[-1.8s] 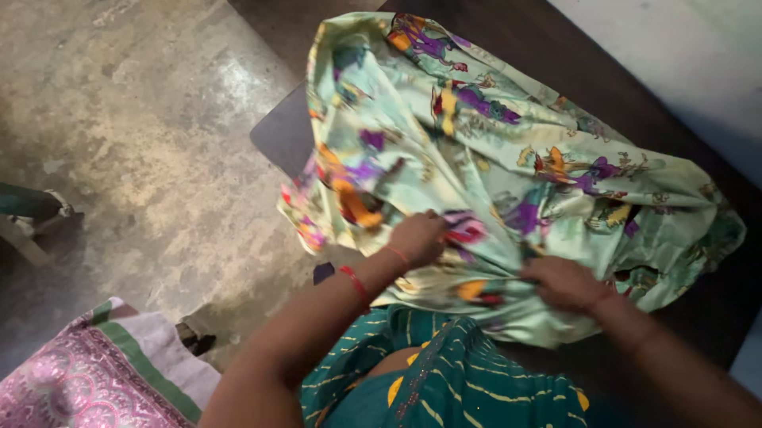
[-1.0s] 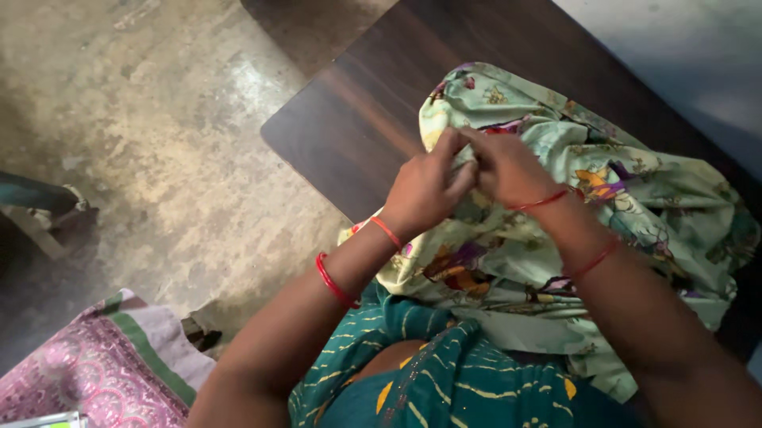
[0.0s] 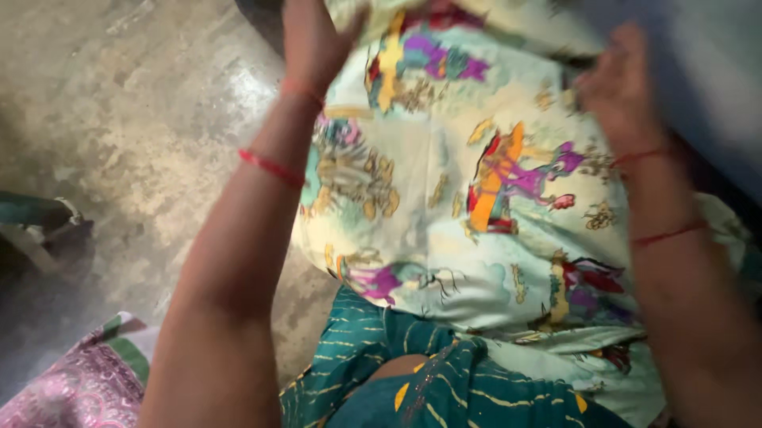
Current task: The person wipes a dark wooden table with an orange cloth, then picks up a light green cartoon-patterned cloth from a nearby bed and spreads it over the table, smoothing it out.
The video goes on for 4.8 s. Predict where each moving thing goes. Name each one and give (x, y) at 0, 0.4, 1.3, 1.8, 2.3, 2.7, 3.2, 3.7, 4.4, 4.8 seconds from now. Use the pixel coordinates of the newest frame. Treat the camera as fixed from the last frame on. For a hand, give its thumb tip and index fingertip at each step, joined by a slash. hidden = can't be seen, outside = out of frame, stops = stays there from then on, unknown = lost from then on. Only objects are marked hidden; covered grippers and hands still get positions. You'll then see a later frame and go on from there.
light green cartoon-patterned cloth: (476, 190) (476, 174) (489, 190) (498, 215) (502, 246) (503, 249) (489, 215) (480, 178) (478, 189) (488, 157)
left hand: (367, 43)/(337, 7) (345, 192)/(340, 183) (392, 178)/(389, 142) (421, 270)/(420, 244) (374, 276)/(377, 267) (359, 233)/(356, 212) (325, 139)/(310, 119) (343, 41)/(338, 41) (421, 47)/(420, 35) (441, 37)/outside
right hand: (597, 86)/(625, 43) (475, 189)/(486, 158) (572, 215)/(583, 200) (625, 336)/(694, 340) outside (641, 334)/(658, 317) (541, 184)/(560, 153) (507, 140)/(523, 109) (521, 138)/(548, 111) (549, 63)/(583, 28)

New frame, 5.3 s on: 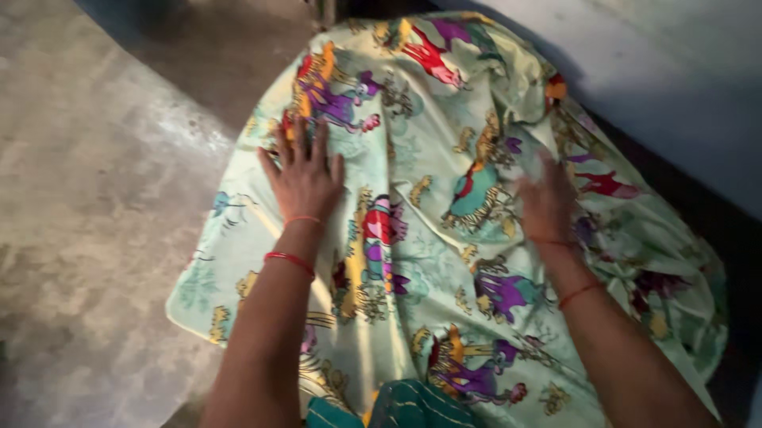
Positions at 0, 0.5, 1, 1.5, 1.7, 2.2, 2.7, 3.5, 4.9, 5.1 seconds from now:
light green cartoon-patterned cloth: (446, 226) (445, 236) (464, 291) (455, 306) (450, 294) (444, 296) (418, 285) (443, 255) (453, 217) (442, 206)
left hand: (337, 155)/(320, 121) (356, 180)/(332, 141) (365, 298)/(352, 257) (337, 318)/(336, 281) (323, 311)/(320, 278) (103, 242)/(74, 223) (130, 194)/(86, 168) (348, 300)/(349, 260) (242, 179)/(220, 152) (247, 129)/(224, 106)
right hand: (518, 183)/(542, 153) (637, 267)/(672, 249) (715, 361)/(755, 358) outside outside outside (574, 398)/(598, 385) (634, 416)/(673, 419) (487, 221)/(504, 191) (494, 224)/(510, 195)

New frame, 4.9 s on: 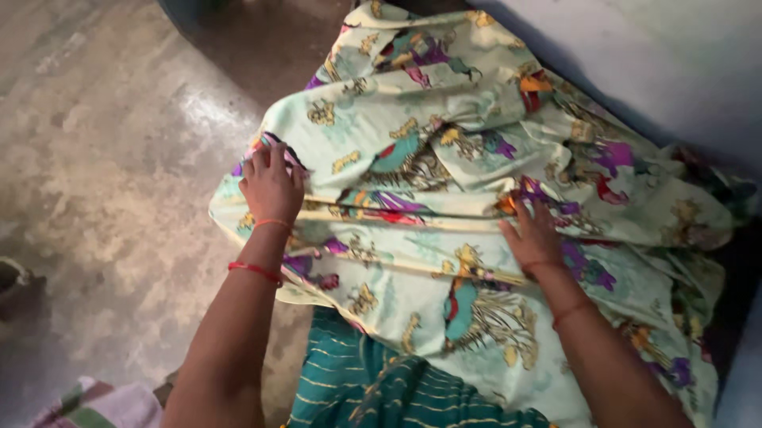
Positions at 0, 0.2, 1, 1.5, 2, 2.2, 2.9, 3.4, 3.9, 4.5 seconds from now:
light green cartoon-patterned cloth: (470, 214) (461, 204) (461, 198) (470, 194) (467, 192) (463, 171) (461, 160) (467, 175) (486, 220) (488, 262)
left hand: (298, 168)/(283, 144) (302, 129)/(286, 110) outside outside outside outside (420, 35)/outside (416, 83)/(418, 35) (400, 276)/(417, 237) (422, 322)/(444, 303)
right hand: (501, 223)/(516, 197) (506, 226)/(522, 201) (493, 214)/(527, 187) (493, 215)/(524, 188) (500, 207)/(524, 182) (494, 136)/(505, 119) (487, 95)/(505, 68) (511, 157)/(533, 129) (474, 297)/(494, 262) (455, 356)/(454, 319)

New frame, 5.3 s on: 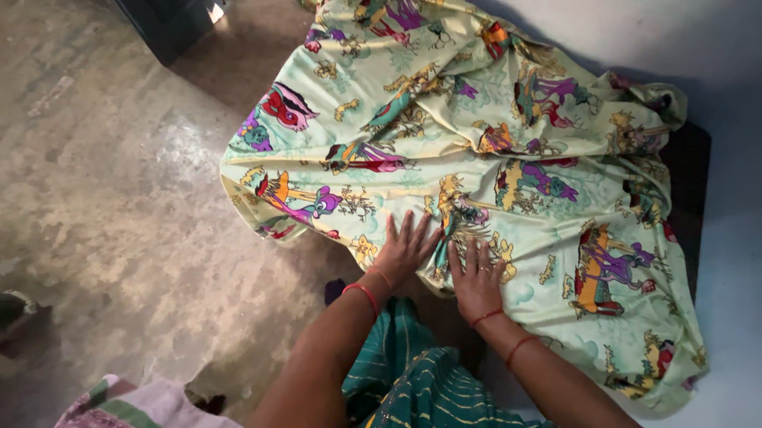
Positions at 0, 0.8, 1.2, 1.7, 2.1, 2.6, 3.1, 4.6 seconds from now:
light green cartoon-patterned cloth: (470, 184) (439, 143) (429, 125) (434, 98) (432, 101) (417, 92) (422, 105) (406, 106)
left hand: (425, 250)/(440, 228) (348, 60)/(344, 35) (359, 6)/(355, 6) outside outside (376, 25)/outside (350, 24)/(330, 36) (348, 8)/(334, 36)
right hand: (462, 272)/(452, 242) (435, 95)/(442, 74) (430, 84)/(441, 54) (430, 78)/(440, 51) (429, 76)/(439, 49) (431, 81)/(439, 53) (432, 80)/(441, 54) (366, 2)/outside

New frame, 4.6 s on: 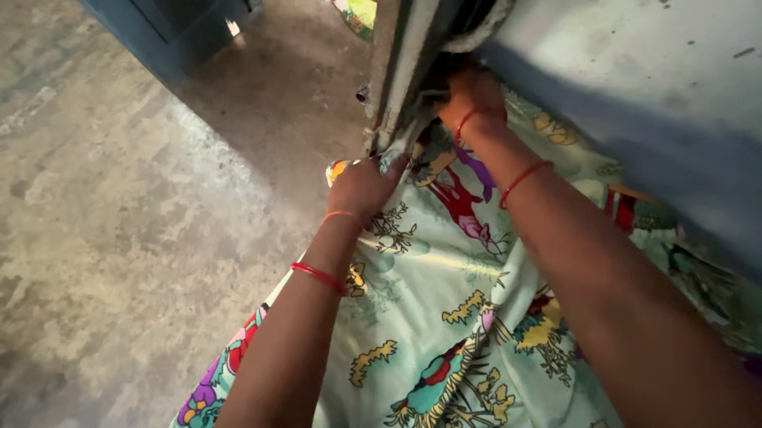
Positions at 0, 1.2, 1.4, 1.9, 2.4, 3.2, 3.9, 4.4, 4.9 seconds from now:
light green cartoon-patterned cloth: (470, 303) (494, 307) (507, 321) (505, 342) (516, 418) outside outside outside outside
left hand: (408, 155)/(378, 174) (397, 156)/(363, 168) (424, 207)/(400, 168) (463, 286)/(447, 235) outside outside outside outside outside
right hand: (436, 106)/(458, 88) (547, 188)/(558, 152) (665, 213)/(661, 202) (701, 264)/(717, 260) (572, 353)/(590, 311) outside outside outside outside

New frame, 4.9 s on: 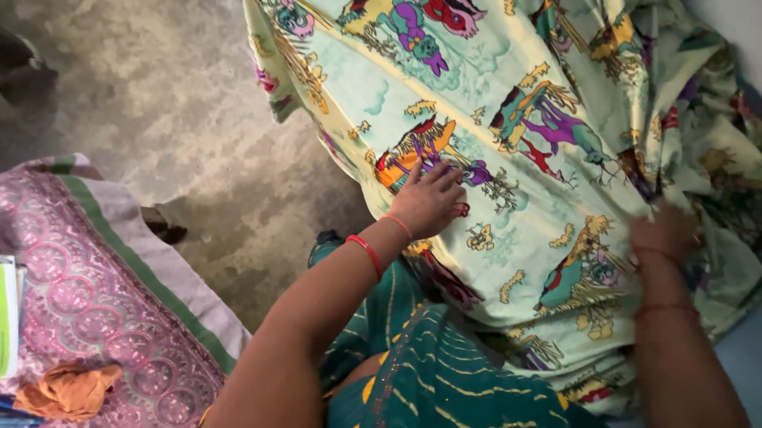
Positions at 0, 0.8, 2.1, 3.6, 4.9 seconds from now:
light green cartoon-patterned cloth: (536, 166) (494, 68) (483, 20) outside (473, 103)
left hand: (456, 212)/(462, 188) outside outside outside (508, 40)/(510, 3)
right hand: (640, 212)/(652, 211) (515, 94)/(544, 67) outside outside (661, 66)/(699, 31)

